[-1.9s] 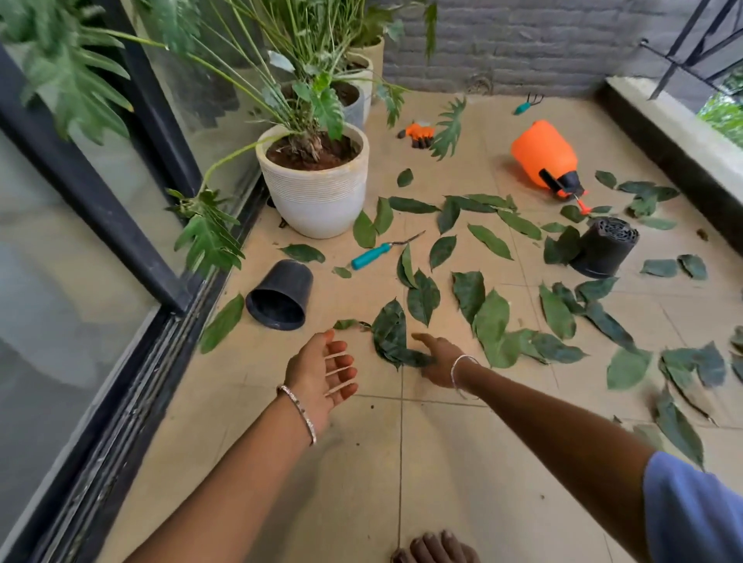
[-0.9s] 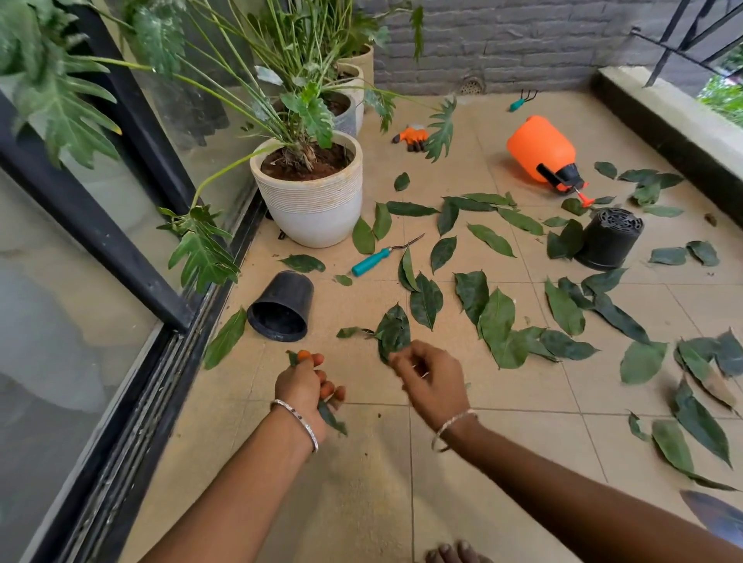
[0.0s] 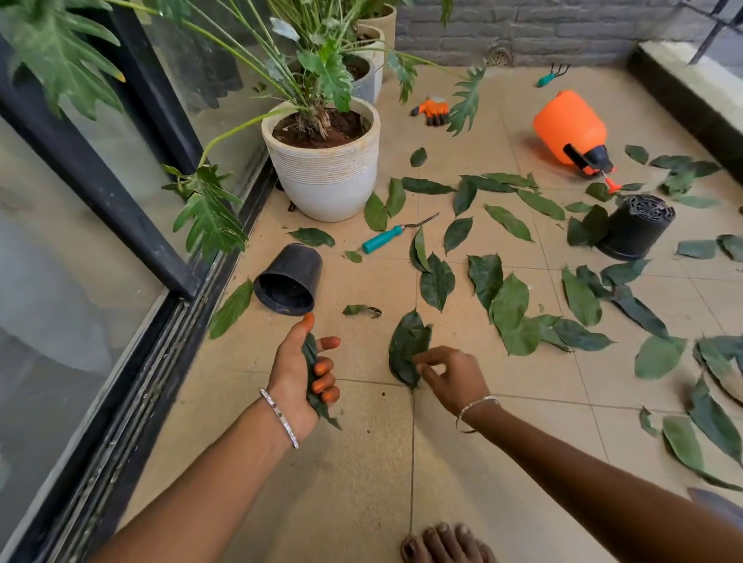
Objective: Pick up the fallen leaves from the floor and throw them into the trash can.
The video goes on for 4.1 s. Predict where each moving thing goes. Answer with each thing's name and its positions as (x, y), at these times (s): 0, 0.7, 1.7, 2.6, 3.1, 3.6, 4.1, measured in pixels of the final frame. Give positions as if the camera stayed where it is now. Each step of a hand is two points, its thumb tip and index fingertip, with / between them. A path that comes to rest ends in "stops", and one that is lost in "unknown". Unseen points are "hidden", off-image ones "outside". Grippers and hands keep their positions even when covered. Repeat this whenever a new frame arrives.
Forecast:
bunch of dark green leaves: (316, 381) (344, 380) (320, 378) (328, 378) (281, 377) (265, 392) (272, 398)
broad dark green leaf: (407, 347) (410, 351) (398, 356) (337, 313) stops
small curled leaf: (361, 310) (361, 310) (361, 310) (361, 310) (361, 310) (375, 320) hidden
left hand: (312, 314)/(337, 345) (347, 342)/(354, 360) (343, 343)/(333, 359) (324, 315)/(324, 347) (285, 312)/(286, 345) (271, 333)/(270, 358) (269, 339)/(281, 362)
right hand: (420, 365)/(414, 359) (430, 354)/(429, 353) (406, 345)/(405, 342) (398, 375)/(397, 343) (362, 315)/(359, 289) (386, 321)/(383, 319) (272, 387)/(261, 382)

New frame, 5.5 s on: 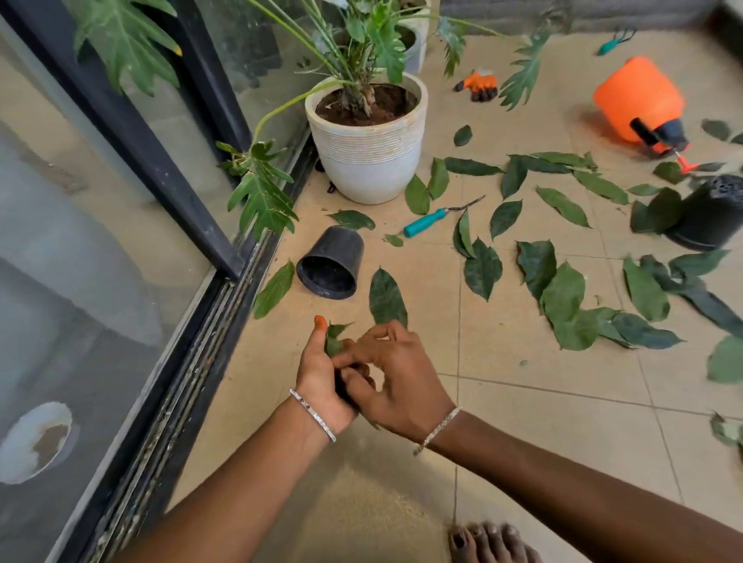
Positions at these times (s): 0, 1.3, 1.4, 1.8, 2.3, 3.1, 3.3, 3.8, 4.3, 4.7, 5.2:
bunch of dark green leaves: (341, 366) (381, 351) (399, 349) (420, 349) (408, 345) (371, 330) (265, 349) hidden hidden hidden hidden
bunch of broad green leaves: (567, 304) (550, 300) (575, 307) (639, 287) (562, 297) (531, 291) (434, 254) hidden hidden hidden hidden
left hand: (323, 311)/(357, 340) (381, 311)/(410, 311) (398, 309)/(429, 309) (422, 309)/(449, 311) (409, 307)/(432, 311) (365, 276)/(394, 278) (247, 274)/(281, 276) unknown
right hand: (348, 375)/(331, 366) (557, 323)/(539, 320) (597, 315)/(589, 321) (595, 299)/(610, 311) (557, 289)/(576, 298) (497, 252)/(508, 281) (400, 289)/(409, 285) unknown

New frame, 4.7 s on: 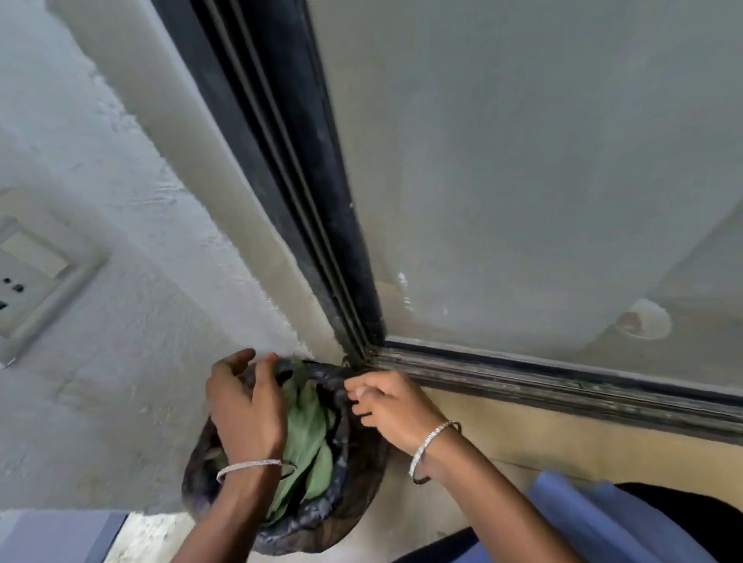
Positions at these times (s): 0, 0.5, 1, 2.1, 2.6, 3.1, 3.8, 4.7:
left hand: (268, 351)/(254, 348) (644, 311)/(665, 295) outside outside outside outside outside outside
right hand: (356, 387)/(342, 388) outside/(735, 357) unknown

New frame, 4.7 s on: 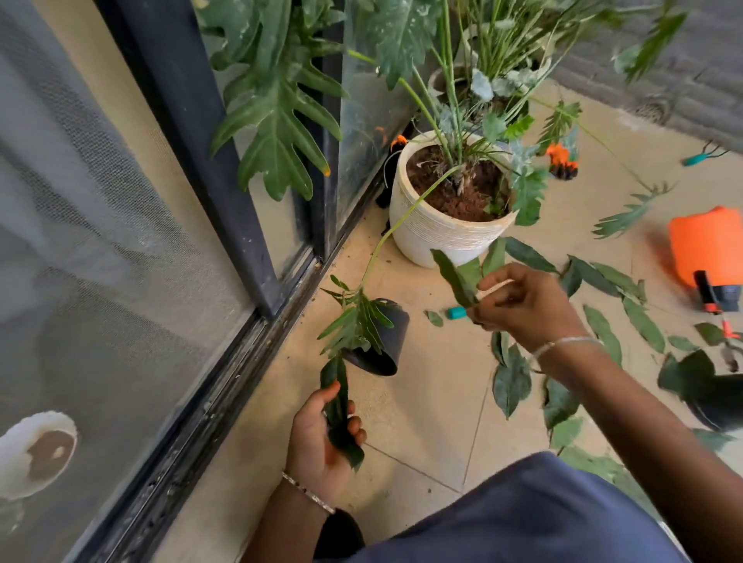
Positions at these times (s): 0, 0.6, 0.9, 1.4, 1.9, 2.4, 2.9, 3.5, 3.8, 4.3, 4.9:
long green leaf: (338, 409) (364, 383) hidden hidden hidden hidden hidden hidden hidden hidden hidden
dark green oval leaf: (454, 279) (337, 375) hidden hidden hidden hidden hidden hidden hidden hidden hidden
handful of mixed green leaves: hidden hidden (334, 405) (313, 403) (348, 419) (552, 419) (589, 409) (623, 413) (645, 424) (647, 454) (671, 455)
wide light green leaf: (576, 474) (576, 474) (576, 474) (576, 474) (576, 474) (576, 474) (576, 474) (589, 477) (713, 473) hidden hidden
left hand: (342, 387)/(351, 386) (369, 377)/(389, 371) (342, 402)/(355, 383) (322, 383)/(333, 373) (361, 379)/(377, 373) (557, 367)/(585, 394) (600, 377)/(610, 401) (633, 371)/(653, 405) (666, 376)/(668, 416) (677, 414)/(679, 432) (705, 411)/(702, 432)
right hand: (470, 314)/(478, 297) (397, 439)/(388, 433) (460, 331)/(459, 335) (437, 335)/(429, 314) (495, 363)/(508, 354) (592, 441)/(616, 446) outside/(732, 481) (598, 492)/(595, 484) (742, 509)/outside (718, 529)/(715, 515) (618, 508)/(609, 494)

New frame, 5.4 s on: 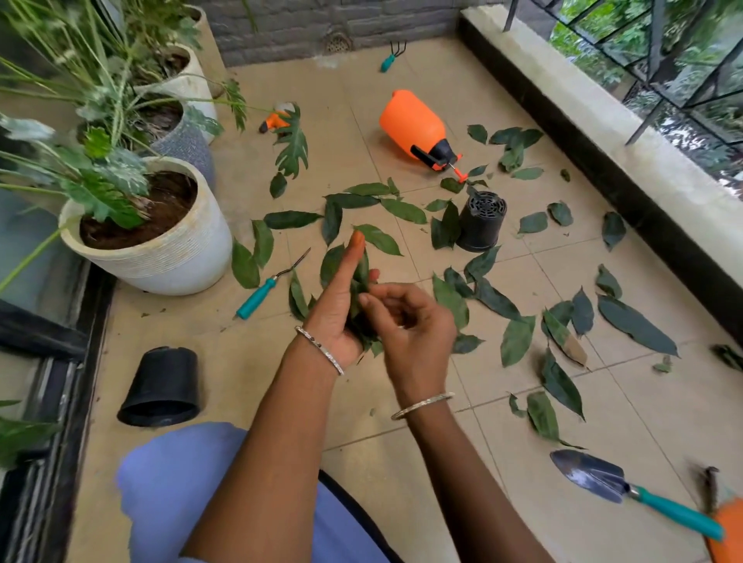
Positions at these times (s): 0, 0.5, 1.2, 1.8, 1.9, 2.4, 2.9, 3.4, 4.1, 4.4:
handful of mixed green leaves: (362, 304) (352, 316) (359, 307) (358, 301) (345, 295) (336, 286) (337, 280) (332, 280) (319, 281) (317, 282)
dark pointed leaf: (466, 344) (449, 341) (438, 306) (362, 288) hidden hidden hidden hidden hidden hidden
left hand: (369, 241)/(383, 275) (340, 274)/(351, 282) (372, 253)/(373, 279) (351, 248)/(352, 279) (328, 248)/(339, 280) (313, 248)/(334, 276) (316, 243)/(338, 272) (314, 244)/(337, 268) (296, 248)/(322, 271) (292, 248)/(320, 273)
right hand: (366, 299)/(371, 289) (460, 353)/(455, 345) (436, 327)/(448, 321) (406, 310)/(396, 306) (437, 318)/(431, 312) (422, 357)/(428, 359) (413, 330)/(425, 332) (433, 352)/(433, 349) (415, 329)/(420, 332) (380, 334)/(393, 330)

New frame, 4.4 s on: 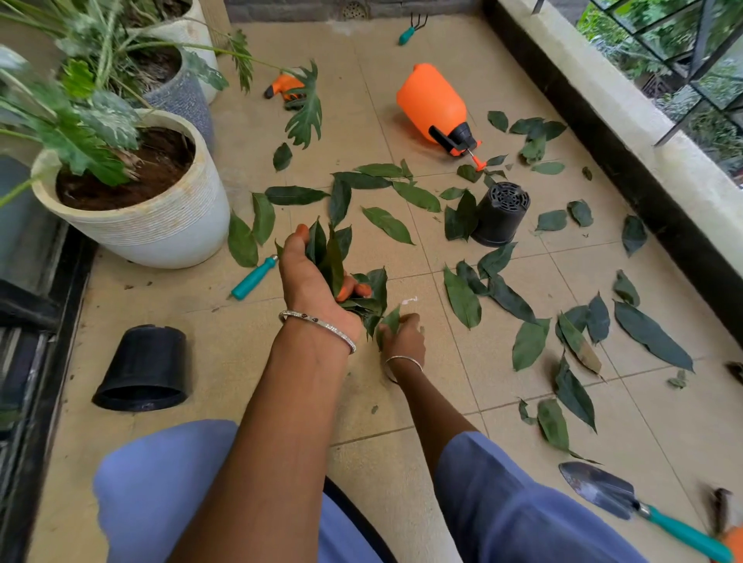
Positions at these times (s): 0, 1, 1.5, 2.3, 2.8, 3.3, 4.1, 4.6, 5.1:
handful of mixed green leaves: (334, 267) (338, 260) (348, 260) (348, 274) (343, 275) (341, 271) (350, 265) (257, 291) outside
small pale green leaf: (390, 322) (446, 352) hidden hidden hidden hidden hidden (432, 373) (89, 443)
left hand: (309, 225)/(339, 257) (321, 224)/(348, 250) (331, 223)/(359, 248) (330, 233)/(362, 260) (327, 237)/(358, 261) (323, 235)/(354, 258) (335, 226)/(366, 250) (233, 252)/(269, 270) outside
right hand: (387, 327)/(401, 324) (449, 328)/(444, 344) (420, 331)/(420, 332) (418, 332)/(421, 327) (415, 333)/(418, 336) (448, 346)/(447, 348) (423, 346)/(428, 343) (426, 360)/(433, 353) (66, 412)/(57, 380)

